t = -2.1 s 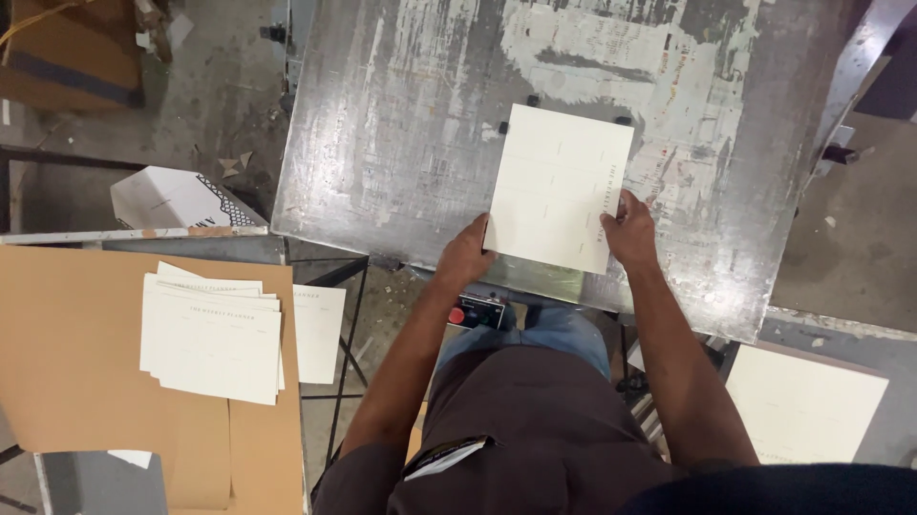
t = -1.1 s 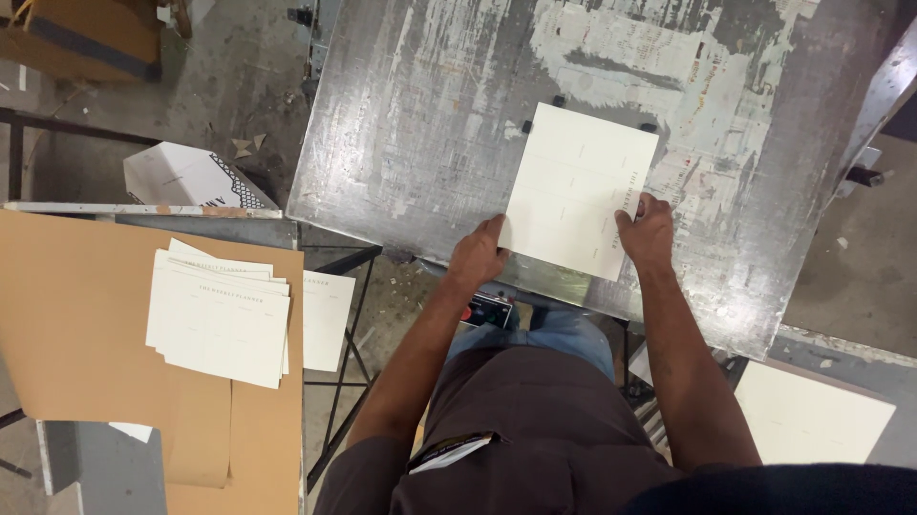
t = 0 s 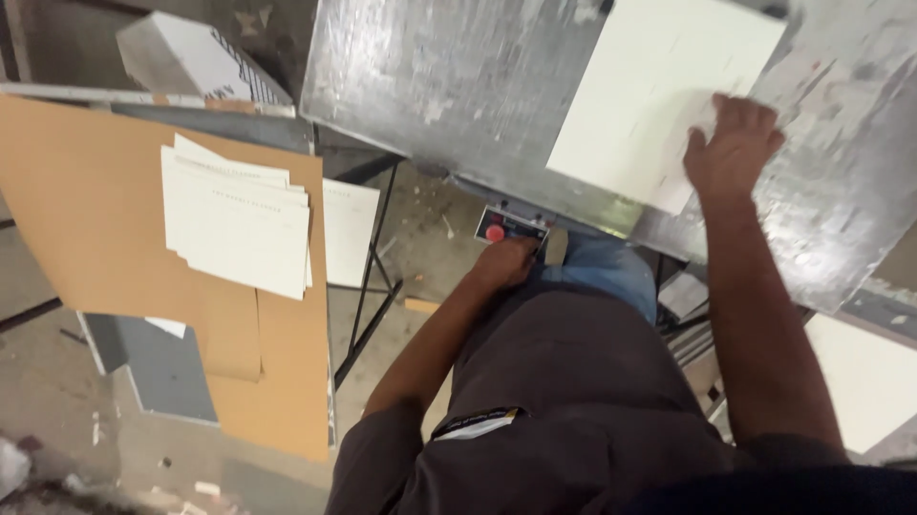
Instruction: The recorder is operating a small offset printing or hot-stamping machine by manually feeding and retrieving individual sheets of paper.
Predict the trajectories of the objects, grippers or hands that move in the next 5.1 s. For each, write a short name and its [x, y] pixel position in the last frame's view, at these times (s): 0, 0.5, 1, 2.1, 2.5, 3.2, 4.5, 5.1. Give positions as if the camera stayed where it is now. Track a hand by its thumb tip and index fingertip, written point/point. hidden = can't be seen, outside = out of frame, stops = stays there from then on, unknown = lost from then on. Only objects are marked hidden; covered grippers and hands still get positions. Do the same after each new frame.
cream printed planner sheet: [665, 94] [670, 84] [676, 98] hidden hidden [663, 106] [360, 141] [264, 203]
cream printed planner sheet: [864, 379] [864, 379] [864, 379] [864, 379] [864, 379] [864, 379] [871, 106] [692, 94]
left hand: [532, 257]/[539, 247] [529, 266]/[527, 240] [514, 275]/[508, 261] [475, 264]/[473, 252] [475, 266]/[468, 255] [560, 238]/[550, 242] [321, 182]/[330, 149] [306, 241]/[294, 225]
right hand: [694, 137]/[716, 106] [688, 123]/[734, 82] [709, 103]/[769, 60] [812, 309]/[855, 283] [827, 318]/[860, 289] [837, 337]/[862, 322] [780, 184]/[796, 156] [607, 157]/[597, 132]

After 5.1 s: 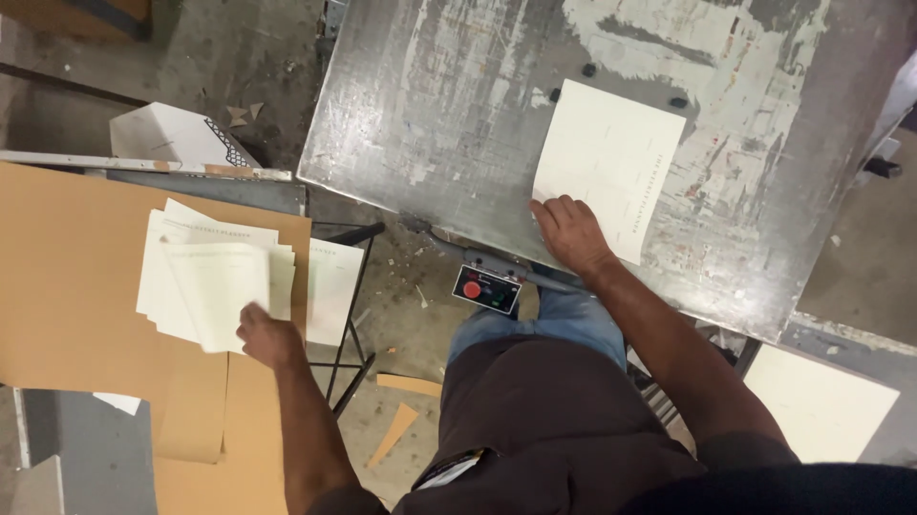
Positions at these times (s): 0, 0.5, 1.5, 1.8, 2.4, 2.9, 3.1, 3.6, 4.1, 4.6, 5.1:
cream printed planner sheet: [222, 293] [62, 293] [235, 336] stops
cream printed planner sheet: [608, 169] [606, 172] [597, 160] [591, 161] [585, 166] [605, 174] [606, 174] [608, 172] [602, 177] stops
left hand: [267, 325]/[254, 309] [134, 336]/[109, 324] [493, 231]/[491, 214] [521, 215]/[510, 192] [512, 222]/[509, 199] [532, 241]/[522, 198] [531, 238]/[521, 201] [533, 239]/[523, 202] [530, 242]/[521, 206] stops
right hand: [546, 223]/[535, 202] [564, 219]/[553, 199] [541, 217]/[531, 183] [543, 233]/[539, 189] [620, 238]/[648, 214] [638, 209]/[650, 191] [641, 205]/[651, 191] [644, 197]/[658, 177] [648, 163]/[666, 147] [649, 160]/[675, 139] [643, 171]/[677, 139]

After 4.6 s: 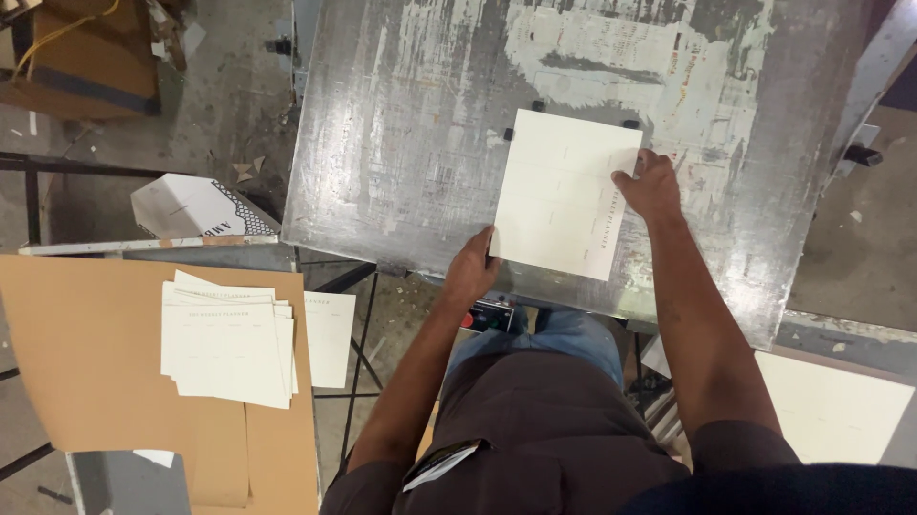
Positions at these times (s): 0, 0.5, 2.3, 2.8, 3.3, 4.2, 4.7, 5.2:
cream printed planner sheet: [566, 195] [563, 199] hidden hidden hidden [602, 205] [622, 180] [622, 182]
left hand: [498, 258]/[489, 226] [495, 261]/[487, 227] [472, 335]/[471, 325] [468, 340]/[466, 330] [482, 333]/[478, 321] [489, 310]/[491, 303] [556, 240]/[540, 220] [548, 222]/[531, 228]

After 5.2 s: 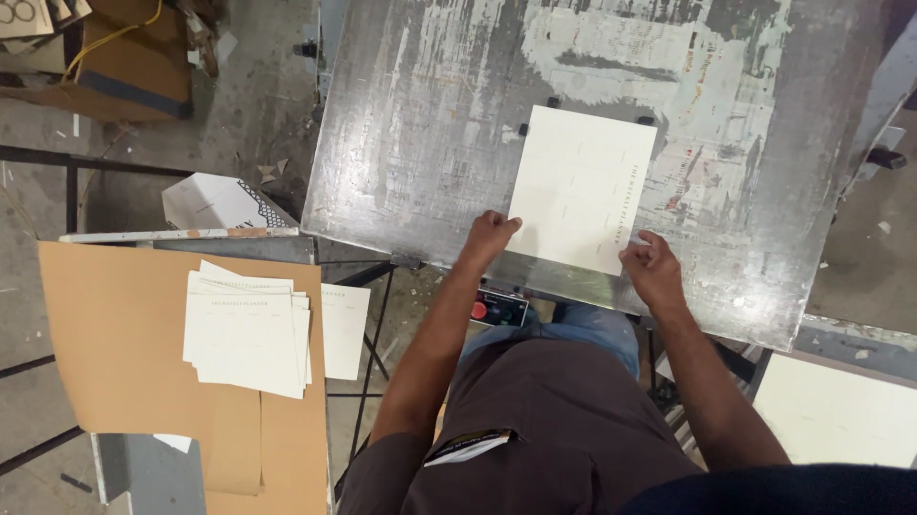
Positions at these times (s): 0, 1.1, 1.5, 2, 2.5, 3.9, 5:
cream printed planner sheet: [582, 189] [578, 184] [579, 185] [593, 183] [591, 181] [332, 206] [235, 345]
left hand: [519, 221]/[507, 227] [509, 226]/[506, 220] [510, 227]/[507, 221] [519, 226]/[517, 216] [513, 243]/[510, 236] [356, 277]/[369, 278] [450, 346]/[448, 337]
right hand: [623, 254]/[641, 234] [626, 251]/[642, 234] [640, 239]/[635, 239] [633, 238]/[634, 234] [631, 243]/[635, 229] [626, 311]/[630, 299] [756, 327]/[768, 325]

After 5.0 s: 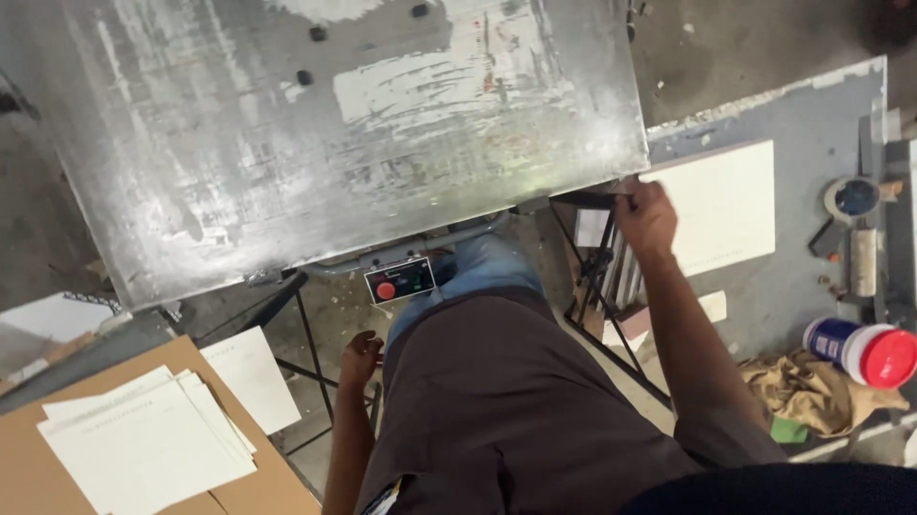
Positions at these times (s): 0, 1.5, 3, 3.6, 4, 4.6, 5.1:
cream printed planner sheet: [708, 207] [713, 223] [405, 161] [382, 166] [389, 170] stops
left hand: [373, 338]/[370, 330] [355, 339]/[352, 331] [385, 203]/[395, 201] [386, 249]/[355, 205] [385, 251]/[354, 212] stops
right hand: [614, 197]/[623, 191] [663, 210]/[671, 215] [490, 178]/[507, 152] [470, 162]/[477, 146] [468, 158]/[477, 137] [466, 146]/[478, 127] [465, 146]/[477, 127]

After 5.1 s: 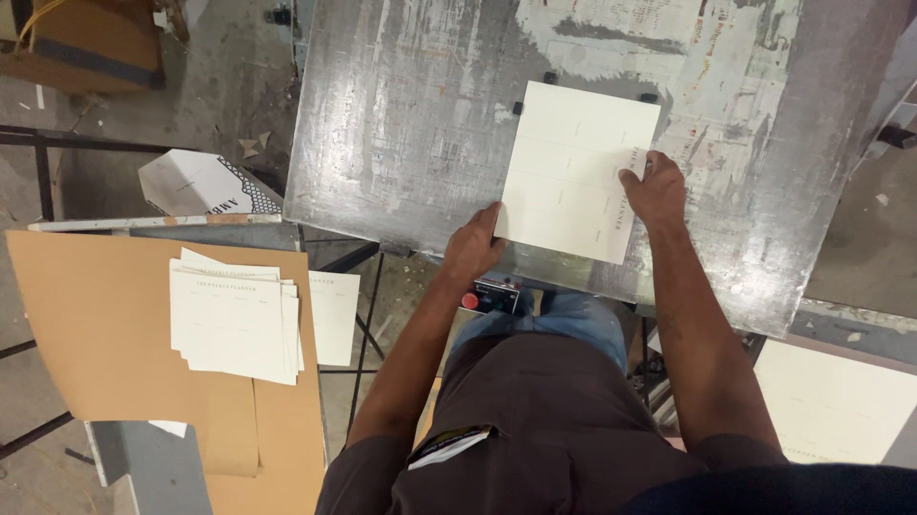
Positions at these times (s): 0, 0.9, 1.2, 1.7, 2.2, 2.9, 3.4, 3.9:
cream printed planner sheet: [577, 172] [582, 177] [578, 179] [571, 174] [586, 144] [601, 142] hidden hidden
left hand: [503, 242]/[495, 201] [542, 156]/[548, 113] [557, 149]/[556, 111] [532, 183]/[535, 153] [485, 316]/[490, 300] [482, 329]/[479, 318] [467, 318]/[465, 309] [476, 310]/[471, 299]
right hand: [622, 173]/[639, 160] [631, 174]/[648, 166] [632, 177]/[659, 159] [595, 167]/[625, 138] [606, 141]/[637, 109] [627, 128]/[671, 87] [687, 221]/[703, 195] [664, 350]/[677, 344]

